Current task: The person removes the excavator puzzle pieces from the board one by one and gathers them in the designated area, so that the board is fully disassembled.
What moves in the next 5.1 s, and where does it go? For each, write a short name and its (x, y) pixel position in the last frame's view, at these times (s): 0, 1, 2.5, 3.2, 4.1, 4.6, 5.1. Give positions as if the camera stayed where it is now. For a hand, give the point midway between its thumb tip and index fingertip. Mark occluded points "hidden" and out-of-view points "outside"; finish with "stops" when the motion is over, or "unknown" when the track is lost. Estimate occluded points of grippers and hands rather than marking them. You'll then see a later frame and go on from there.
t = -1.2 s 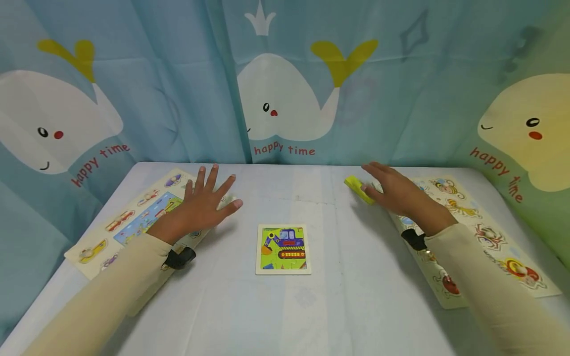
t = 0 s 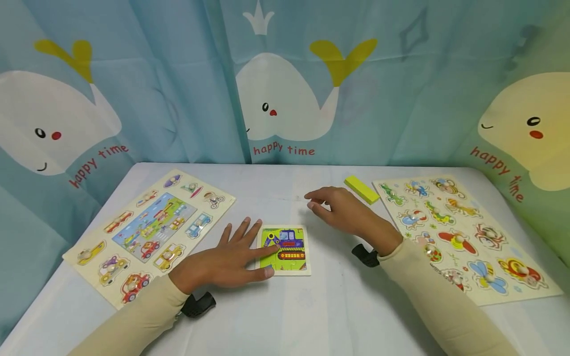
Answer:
green jigsaw piece with excavator arm: (271, 236) (271, 236) (276, 238) (276, 237) (276, 234) (277, 234) (281, 231)
left hand: (287, 259) (288, 274) (288, 272) unknown
right hand: (318, 203) (288, 233) (286, 233) (283, 237) (283, 238) (288, 232) (292, 228)

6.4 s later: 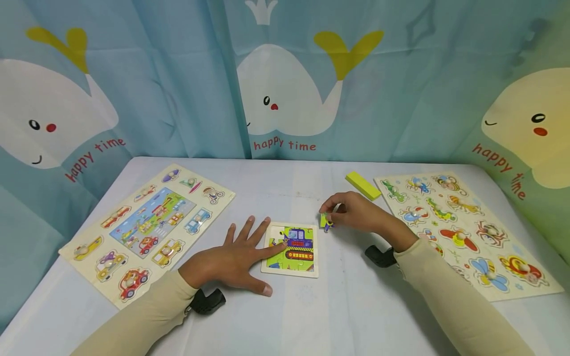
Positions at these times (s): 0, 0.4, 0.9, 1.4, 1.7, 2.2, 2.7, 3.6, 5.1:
jigsaw piece with blue cab front: (293, 233) (293, 233) (293, 233) (293, 233) (293, 233) (293, 233) (291, 233) (289, 233) (305, 223)
right hand: (337, 216) (336, 219) (335, 220) (333, 219) (325, 215) (305, 222) (295, 232) (296, 235) (316, 217)

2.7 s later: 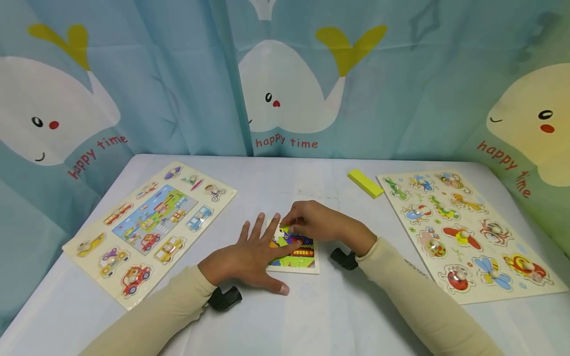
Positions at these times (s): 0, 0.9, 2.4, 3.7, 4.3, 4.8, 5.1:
jigsaw piece with blue cab front: (292, 231) (290, 231) (307, 221) (345, 222) stops
right hand: (296, 230) (297, 233) (318, 215) (357, 218) (356, 219) (355, 209) (345, 208)

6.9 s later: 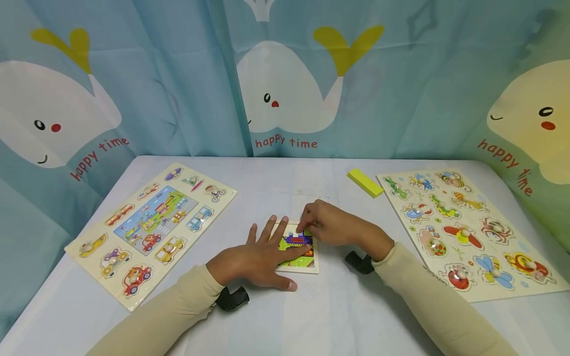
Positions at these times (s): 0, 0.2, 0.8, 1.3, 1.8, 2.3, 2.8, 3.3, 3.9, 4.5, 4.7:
jigsaw piece with blue cab rear: (307, 231) (307, 231) (304, 230) (304, 230) (304, 228) (308, 225) (324, 224) (340, 223) (357, 224) (368, 225) (370, 225)
right hand: (314, 230) (314, 231) (315, 232) (312, 230) (316, 226) (317, 221) (332, 218) (350, 217) (366, 217) (377, 219) (378, 218)

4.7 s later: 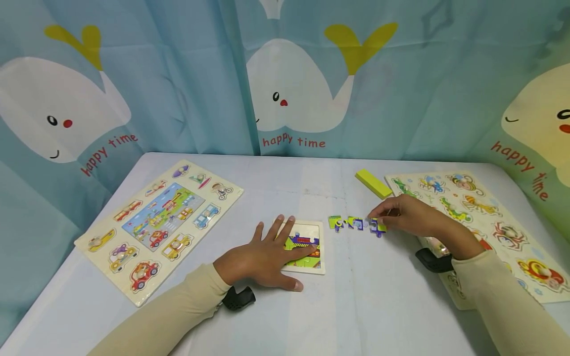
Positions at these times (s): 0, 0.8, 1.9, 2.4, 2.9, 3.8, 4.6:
right hand: (386, 220) (383, 219) (354, 210) (327, 215) (305, 223) (296, 234) (293, 236)

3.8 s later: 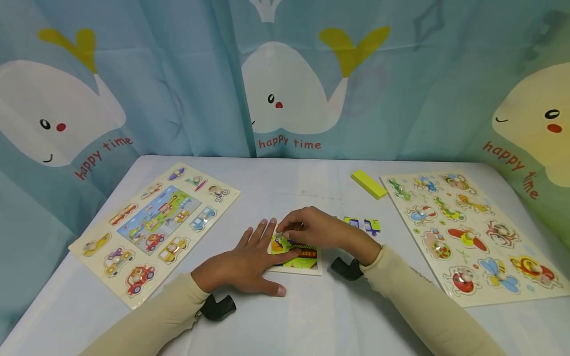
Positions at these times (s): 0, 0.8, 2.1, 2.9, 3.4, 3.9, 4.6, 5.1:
green jigsaw piece with orange bucket: (281, 244) (281, 243) (287, 238) (322, 233) (334, 240) stops
right hand: (293, 234) (290, 237) (300, 229) (335, 226) (343, 234) (345, 238) (331, 227) (315, 226)

